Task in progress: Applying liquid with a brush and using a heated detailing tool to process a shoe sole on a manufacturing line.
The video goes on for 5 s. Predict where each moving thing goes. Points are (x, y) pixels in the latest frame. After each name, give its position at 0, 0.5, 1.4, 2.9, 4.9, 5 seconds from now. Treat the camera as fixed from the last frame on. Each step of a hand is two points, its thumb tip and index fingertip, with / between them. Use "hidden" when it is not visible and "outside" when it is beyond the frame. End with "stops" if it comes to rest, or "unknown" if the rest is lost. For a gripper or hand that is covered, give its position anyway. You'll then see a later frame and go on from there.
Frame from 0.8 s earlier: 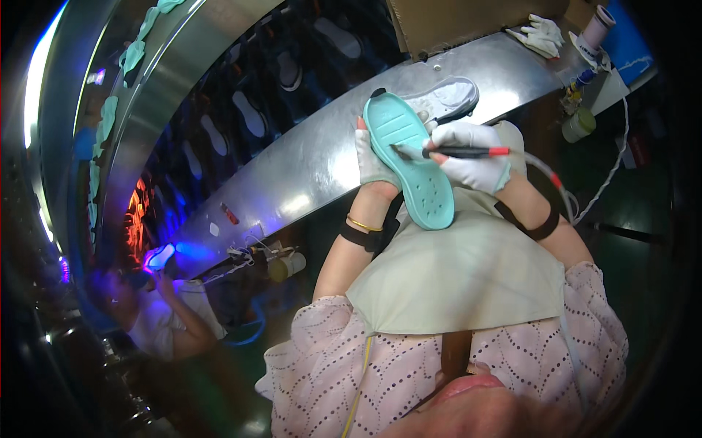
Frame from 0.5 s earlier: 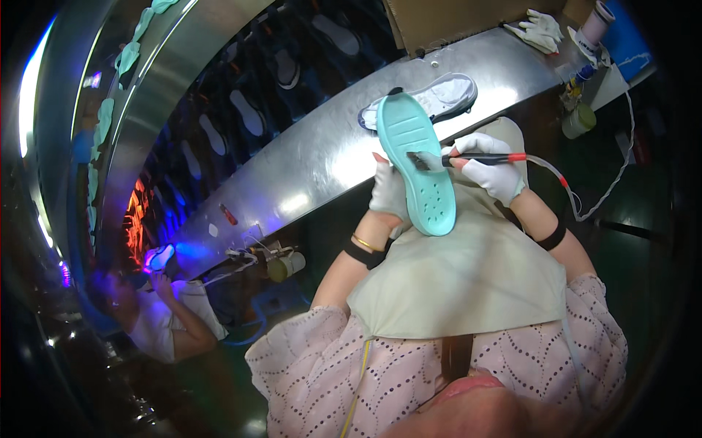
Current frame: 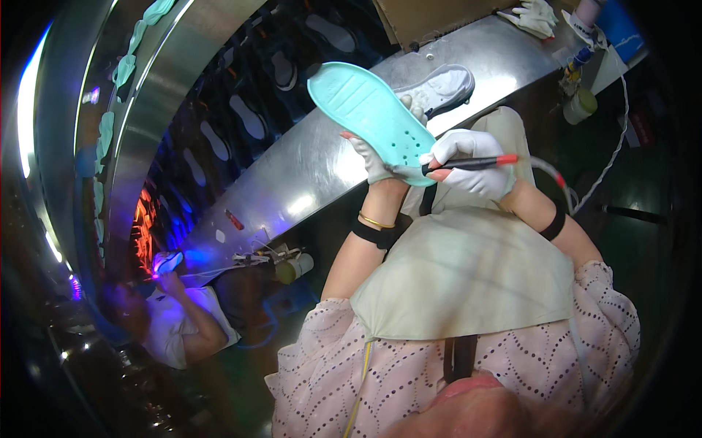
turquoise shoe sole: (375, 117) (375, 109) (395, 117) (395, 150) (393, 99) (396, 100)
black and red tube-fed brush: (461, 165) (460, 150) (449, 140) (452, 113) (458, 166) (460, 153)
left hand: (335, 134)/(393, 97) (318, 120)/(403, 91) (373, 80)/(401, 95) (365, 126)/(390, 106) (342, 119)/(396, 93) (336, 113)/(397, 89)
right hand: (439, 170)/(439, 161) (441, 160)/(441, 153) (435, 152)/(438, 148) (419, 125)/(416, 115) (436, 172)/(435, 169) (434, 158)/(435, 156)

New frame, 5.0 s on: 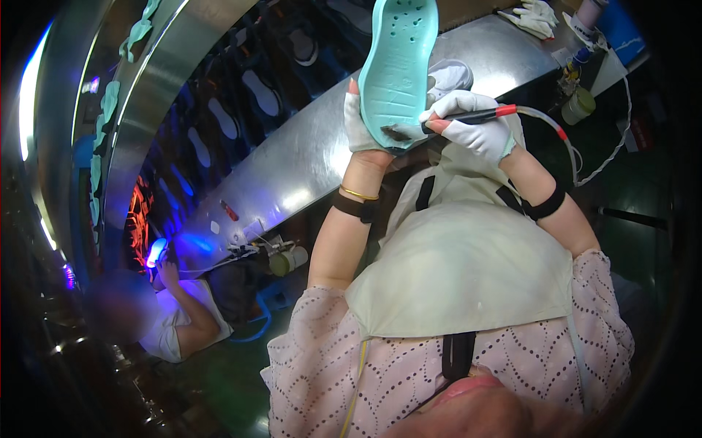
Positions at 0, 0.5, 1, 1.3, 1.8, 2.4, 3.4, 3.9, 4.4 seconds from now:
turquoise shoe sole: (397, 70) (408, 75) (411, 94) (378, 74) (375, 77) (376, 86) (358, 87) outside hidden
black and red tube-fed brush: (458, 120) (429, 124) (455, 98) (440, 114) (431, 100) (454, 50) (415, 13) (533, 61) (467, 77)
left hand: (339, 80)/(399, 61) (354, 78)/(392, 73) (366, 78)/(392, 83) (341, 86)/(376, 65) (337, 97)/(378, 71) (335, 100)/(374, 80) (309, 107)/(365, 76) outside outside
right hand: (433, 124)/(434, 123) (422, 144)/(416, 132) (451, 123)/(440, 108) (414, 117)/(413, 115) (409, 101)/(407, 104) (432, 59)/(430, 44) (402, 23)/(393, 16) (507, 54)/(506, 44) (448, 75)/(445, 78)

